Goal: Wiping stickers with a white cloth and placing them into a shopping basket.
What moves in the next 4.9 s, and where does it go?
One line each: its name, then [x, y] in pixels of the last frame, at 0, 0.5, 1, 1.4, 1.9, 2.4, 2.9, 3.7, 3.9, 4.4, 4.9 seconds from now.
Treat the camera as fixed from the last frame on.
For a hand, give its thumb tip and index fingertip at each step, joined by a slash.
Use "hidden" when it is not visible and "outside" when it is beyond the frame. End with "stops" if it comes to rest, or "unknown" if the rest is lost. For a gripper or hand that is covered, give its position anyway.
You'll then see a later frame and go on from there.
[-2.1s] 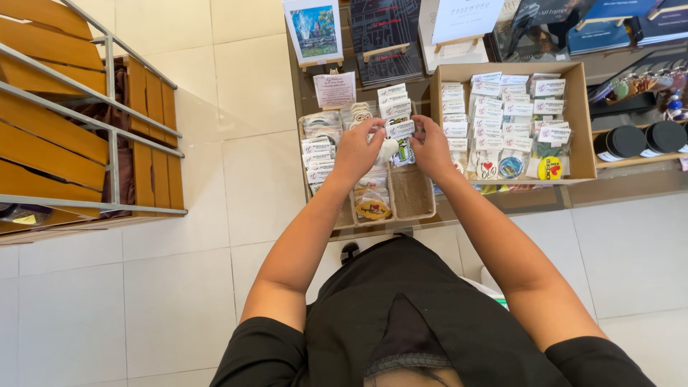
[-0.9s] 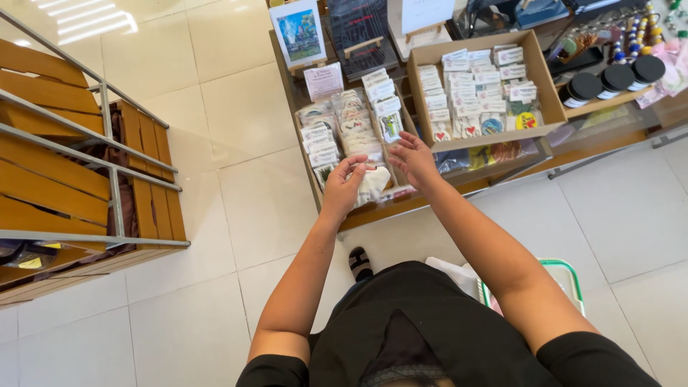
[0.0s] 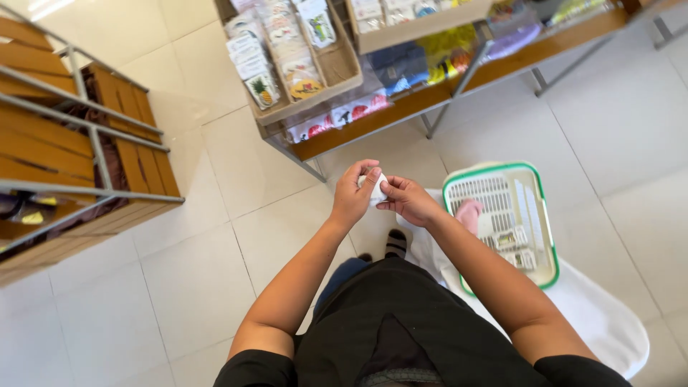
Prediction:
white cloth: [375, 188] [404, 252] [434, 266] [468, 249] [475, 235] [475, 237] [481, 228] [446, 283] [424, 270] [382, 260] [337, 220]
green and black sticker packet with white header: [510, 239] [510, 239] [510, 239] [510, 239] [505, 219] [506, 219] [523, 223] [473, 277] [440, 288] [378, 282] [341, 232]
left hand: [379, 170]/[380, 165] [414, 243]/[416, 232] [440, 258]/[438, 250] [474, 251]/[475, 239] [487, 230]/[483, 215] [491, 233]/[485, 219] [497, 233]/[487, 222] [441, 284]/[458, 273] [417, 272]/[436, 260] [371, 263]/[392, 257] [328, 219]/[348, 210]
right hand: [382, 182]/[377, 184] [417, 241]/[411, 242] [470, 254]/[467, 250] [495, 252]/[491, 248] [490, 234]/[496, 232] [493, 227]/[499, 231] [504, 226]/[507, 223] [485, 240]/[454, 243] [461, 247]/[432, 250] [403, 243]/[382, 241] [369, 209]/[358, 205]

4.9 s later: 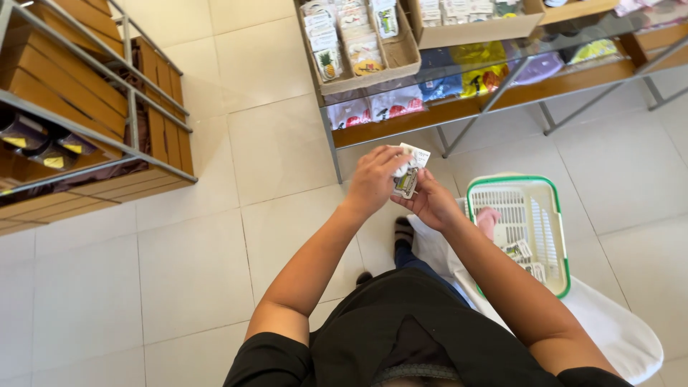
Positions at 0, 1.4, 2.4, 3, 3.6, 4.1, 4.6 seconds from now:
white cloth: [402, 167] [436, 45] [384, 63] [358, 69] [379, 57] [379, 56] [380, 42]
green and black sticker packet with white header: [410, 172] [429, 54] [400, 57] [404, 58] [394, 34] [391, 28] [391, 19]
left hand: [393, 165]/[413, 159] [424, 49]/[443, 29] [382, 71]/[388, 45] [359, 49]/[365, 52] [378, 40]/[377, 41] [373, 36]/[372, 38] [372, 25]/[374, 27]
right hand: [423, 170]/[412, 167] [441, 47]/[417, 54] [411, 50]/[394, 59] [408, 59]/[415, 58] [400, 44]/[397, 35] [396, 33]/[394, 28] [394, 28]/[391, 17]

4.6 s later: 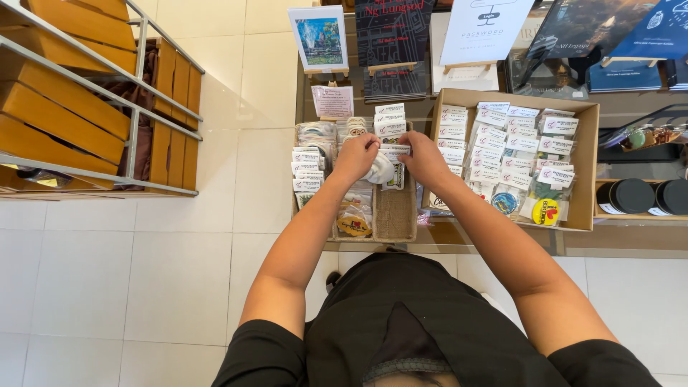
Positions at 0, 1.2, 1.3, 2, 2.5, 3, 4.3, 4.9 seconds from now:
white cloth: [381, 169] [400, 207] [402, 207] [397, 203] [384, 207] [357, 238] outside outside
green and black sticker packet with white header: [394, 166] [393, 155] [392, 155] [391, 156] [391, 149] [401, 143] [401, 143] hidden
left hand: [376, 148]/[380, 146] [398, 190]/[404, 181] [401, 189]/[405, 179] [397, 185]/[397, 171] [385, 187]/[392, 174] [360, 215]/[367, 210] outside outside/[491, 374]
right hand: [402, 159]/[402, 143] [409, 146]/[419, 117] [408, 145]/[410, 112] [414, 143]/[403, 123] [406, 159]/[407, 132] [390, 228]/[391, 217] outside outside

